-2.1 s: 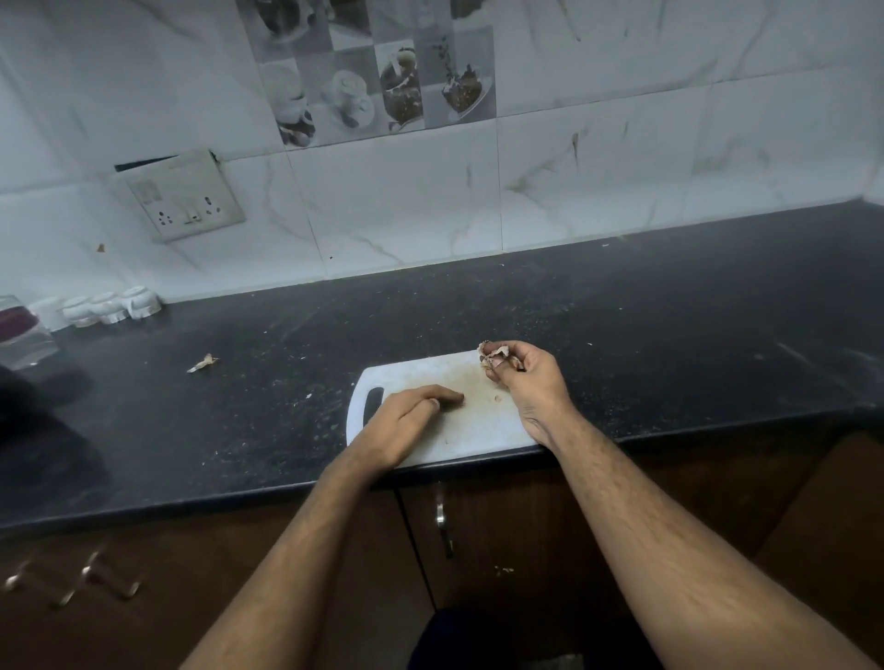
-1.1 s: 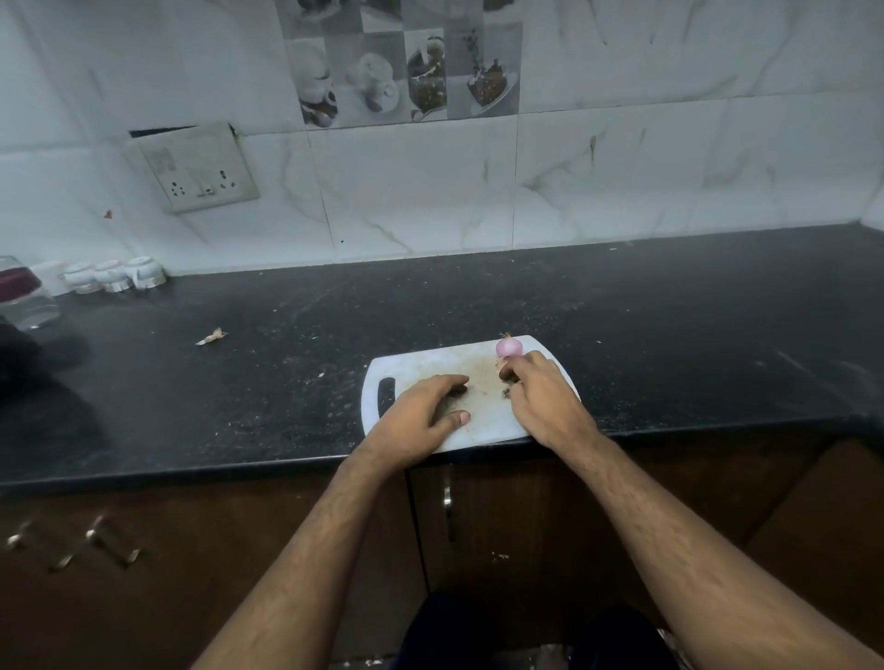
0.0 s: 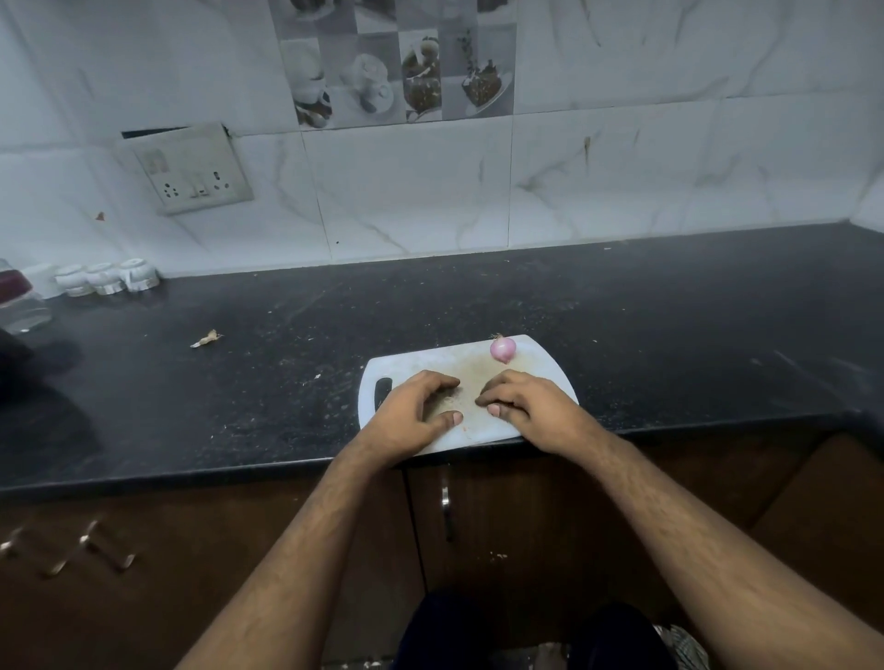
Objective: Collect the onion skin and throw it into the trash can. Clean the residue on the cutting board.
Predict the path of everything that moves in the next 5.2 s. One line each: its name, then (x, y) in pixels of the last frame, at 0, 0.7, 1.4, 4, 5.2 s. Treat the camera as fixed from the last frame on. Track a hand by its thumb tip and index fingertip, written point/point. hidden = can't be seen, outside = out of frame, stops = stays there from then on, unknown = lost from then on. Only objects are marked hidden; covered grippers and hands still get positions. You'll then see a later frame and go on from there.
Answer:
bunch of dry onion skins: (519, 365) (556, 355) (520, 360) hidden hidden
left hand: (457, 414)/(455, 380) (457, 412)/(454, 393) (443, 397)/(442, 393) outside (376, 382)/(411, 368)
right hand: (490, 406)/(477, 400) (554, 343)/(552, 335) (523, 347)/(511, 345) (144, 568)/(122, 604) (513, 358)/(486, 359)

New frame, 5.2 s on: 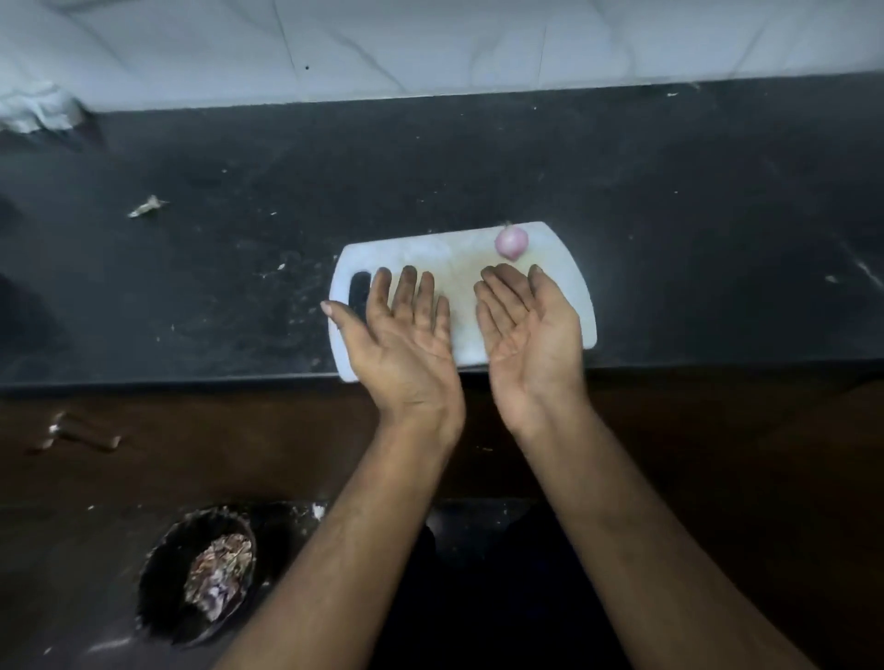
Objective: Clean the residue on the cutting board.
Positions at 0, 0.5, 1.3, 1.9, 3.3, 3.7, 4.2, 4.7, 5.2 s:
small onion skin crumbs: hidden hidden (407, 284) hidden (457, 262) (445, 252) (177, 368) outside hidden
left hand: (339, 295)/(391, 270) (395, 237)/(385, 249) (334, 225)/(364, 248) (311, 234)/(342, 260) (440, 294)/(434, 293) (389, 288)/(380, 300) (61, 447)/(107, 440) outside outside
right hand: (521, 271)/(486, 266) (424, 312)/(432, 280) (440, 197)/(422, 215) (408, 316)/(380, 298) (458, 277)/(469, 261) (445, 270)/(449, 256) (192, 379)/(185, 356) outside outside

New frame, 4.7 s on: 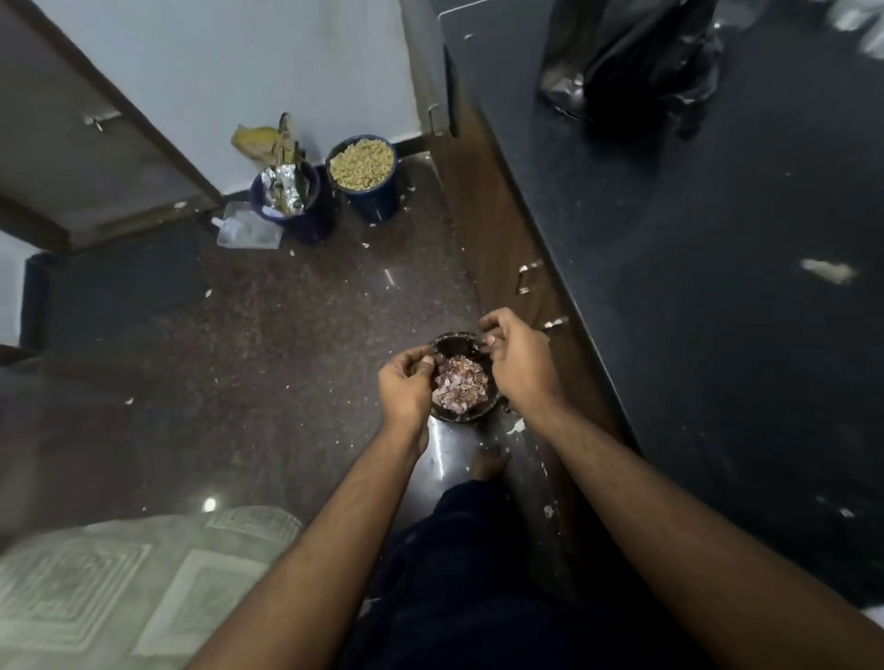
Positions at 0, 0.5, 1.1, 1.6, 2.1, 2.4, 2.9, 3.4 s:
left hand: (429, 362)/(437, 354) (430, 303)/(442, 299) (765, 368)/(776, 364) outside outside outside outside outside
right hand: (498, 343)/(481, 327) (493, 290)/(481, 283) (814, 433)/(813, 402) outside outside outside outside outside

